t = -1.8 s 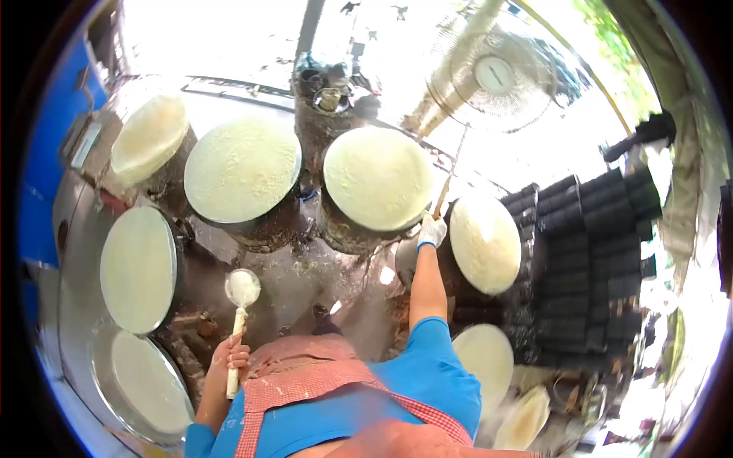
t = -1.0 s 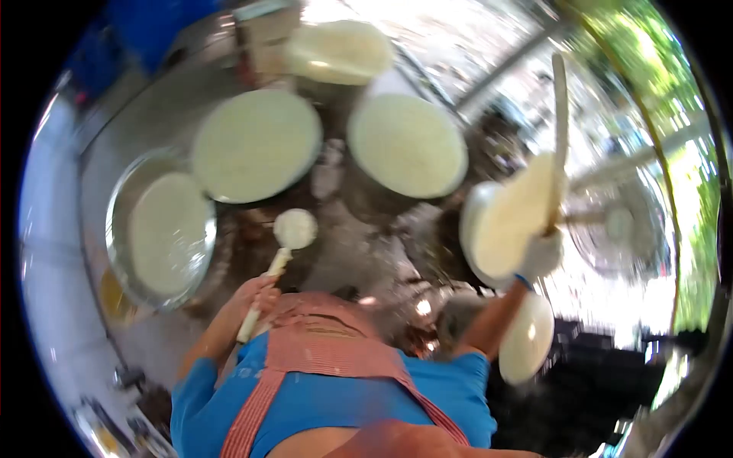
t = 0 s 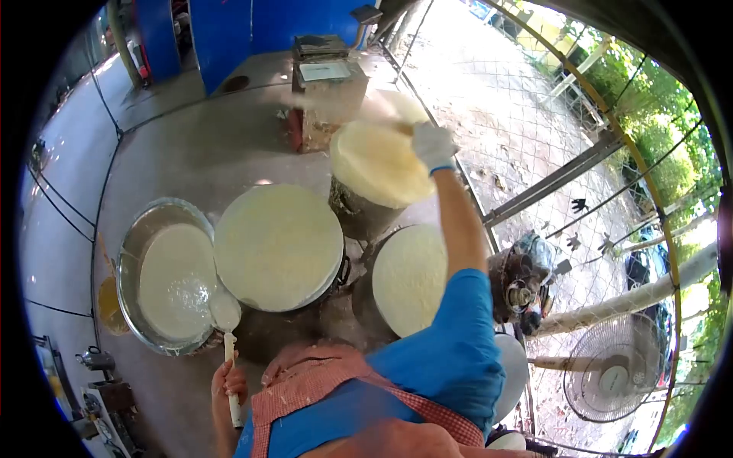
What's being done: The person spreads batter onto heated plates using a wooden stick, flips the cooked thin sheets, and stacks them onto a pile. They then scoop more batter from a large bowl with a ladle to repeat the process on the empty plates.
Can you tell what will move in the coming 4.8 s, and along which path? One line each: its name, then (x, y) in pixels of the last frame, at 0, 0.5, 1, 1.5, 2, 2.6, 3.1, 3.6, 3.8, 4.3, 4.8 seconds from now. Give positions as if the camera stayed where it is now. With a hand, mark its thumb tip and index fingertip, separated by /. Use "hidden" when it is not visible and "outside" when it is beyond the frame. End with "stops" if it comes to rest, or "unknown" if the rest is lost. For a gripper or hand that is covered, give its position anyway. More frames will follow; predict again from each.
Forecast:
metal ladle with pale handle: (229, 347) (221, 367) (157, 336) (161, 336) hidden (123, 336) (424, 424) (508, 375) (516, 378) (436, 353) (445, 368)
long wooden spreading stick: (349, 111) (347, 177) (208, 270) (187, 335) (74, 254) (189, 346) (431, 442) (503, 433) (500, 418) (504, 422) (503, 391)
left hand: (227, 363)/(233, 353) (218, 374)/(224, 367) (162, 347)/(164, 337) (163, 332)/(159, 336) unknown
right hand: (421, 137)/(422, 134) (380, 193)/(387, 182) (231, 263)/(239, 256) (202, 348)/(216, 344) (122, 324)/(127, 310) (231, 404)/(236, 401) outside (477, 457)/(479, 454) (481, 442)/(482, 440) (483, 428)/(482, 427) (483, 421)/(482, 418)

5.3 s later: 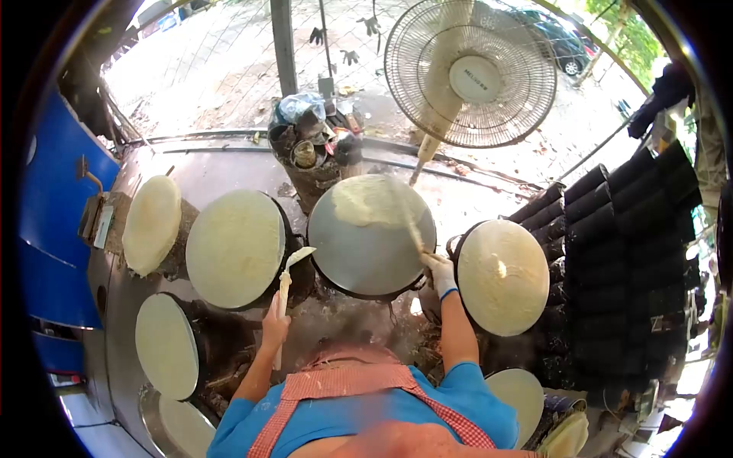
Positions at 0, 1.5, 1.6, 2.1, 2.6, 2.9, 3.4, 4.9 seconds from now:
metal ladle with pale handle: (284, 295) (279, 351) (278, 354) (261, 364) (231, 389) (228, 392) (252, 375) (255, 354)
long wooden spreading stick: (410, 223) (382, 252) (368, 215) (431, 298) (367, 313) (370, 314) (391, 291) (418, 264)
left hand: (285, 318)/(277, 292) (290, 374)/(277, 357) (290, 377)/(276, 359) (263, 385)/(258, 364) (227, 416)/(232, 392) (227, 416)/(232, 397) (246, 389)/(247, 398) (249, 358)/(248, 371)
right hand: (415, 259)/(413, 257) (435, 253)/(429, 250) (422, 237)/(417, 235) (450, 348)/(449, 340) (360, 352)/(368, 347) (368, 349)/(374, 345) (384, 322)/(389, 319) (414, 294)/(415, 291)

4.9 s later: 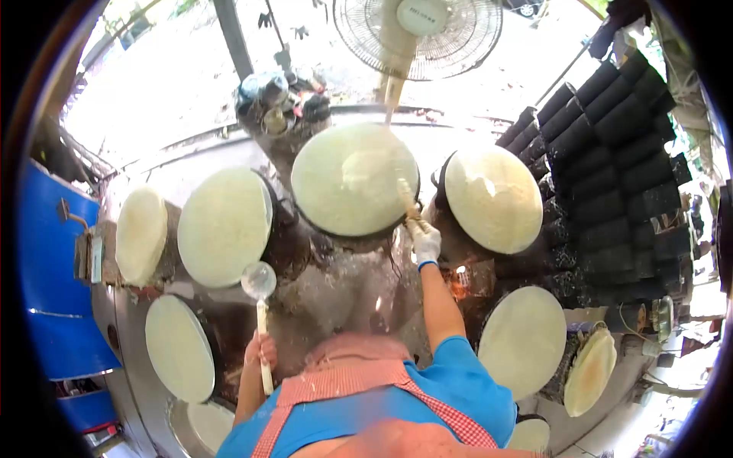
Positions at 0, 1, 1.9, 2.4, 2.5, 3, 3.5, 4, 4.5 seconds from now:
metal ladle with pale handle: (262, 321) (296, 247) (388, 433) outside outside (380, 436) outside (397, 437) (414, 427)
long wooden spreading stick: (404, 192) (356, 222) outside outside outside (470, 456) (551, 451) outside (652, 399)
thin round cooked sheet with browned center: (529, 437) (529, 437) (529, 437) (529, 437) (529, 437) (509, 456) (520, 454) outside (591, 438)
left hand: (256, 327)/(258, 340) (306, 250)/(303, 250) (382, 428)/(381, 436) outside outside (377, 432)/(378, 438) (392, 456)/outside (388, 436)/(396, 443) (407, 427)/(416, 430)
right hand: (408, 222)/(408, 221) (381, 278)/(389, 272) outside outside outside outside outside outside (633, 440)/(635, 438)

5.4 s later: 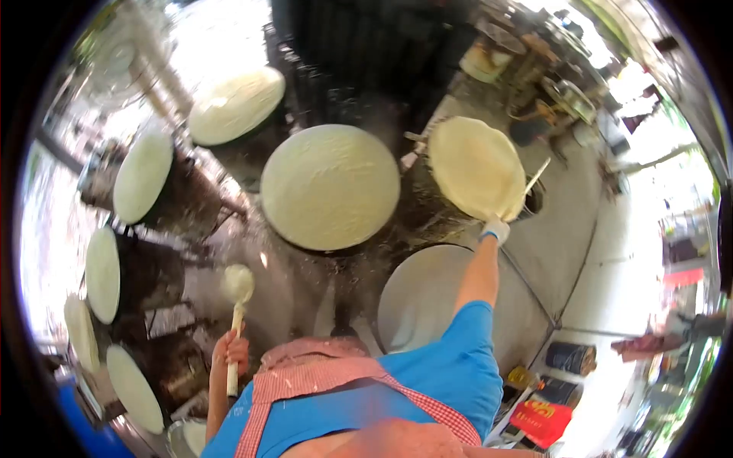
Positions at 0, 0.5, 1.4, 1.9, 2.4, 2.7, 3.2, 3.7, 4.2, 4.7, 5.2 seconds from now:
metal ladle with pale handle: (237, 323) (213, 402) outside hidden outside outside (423, 354) (447, 298) (357, 326) (341, 338) (319, 350)
long wooden spreading stick: (527, 190) (223, 226) outside outside outside (249, 454) (490, 402) (486, 346) (480, 352) (448, 341) (464, 335)
left hand: (231, 330)/(241, 324) (213, 395)/(213, 401) outside unknown
right hand: (494, 214)/(493, 221) (280, 267)/(288, 263) (232, 454)/(227, 445) outside outside outside/(298, 454) (474, 440)/(481, 432) (458, 393)/(463, 385) (463, 376)/(466, 371) (443, 376)/(441, 370) (476, 373)/(471, 370)

